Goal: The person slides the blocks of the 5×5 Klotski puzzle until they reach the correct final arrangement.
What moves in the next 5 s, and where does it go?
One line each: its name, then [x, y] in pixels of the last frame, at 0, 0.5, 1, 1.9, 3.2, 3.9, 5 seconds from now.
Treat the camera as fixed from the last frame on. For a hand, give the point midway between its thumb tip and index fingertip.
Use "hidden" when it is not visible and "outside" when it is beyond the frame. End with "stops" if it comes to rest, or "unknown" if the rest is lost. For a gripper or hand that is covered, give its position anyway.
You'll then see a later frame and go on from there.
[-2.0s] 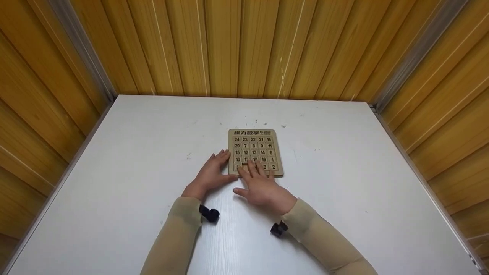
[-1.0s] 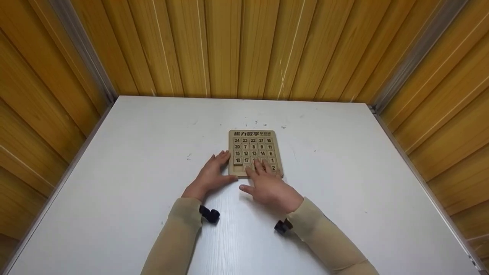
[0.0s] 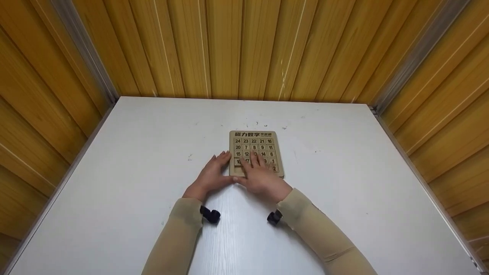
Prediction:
right hand: [241, 169] [241, 175] [243, 170] [241, 163] [241, 155] [241, 159] unknown

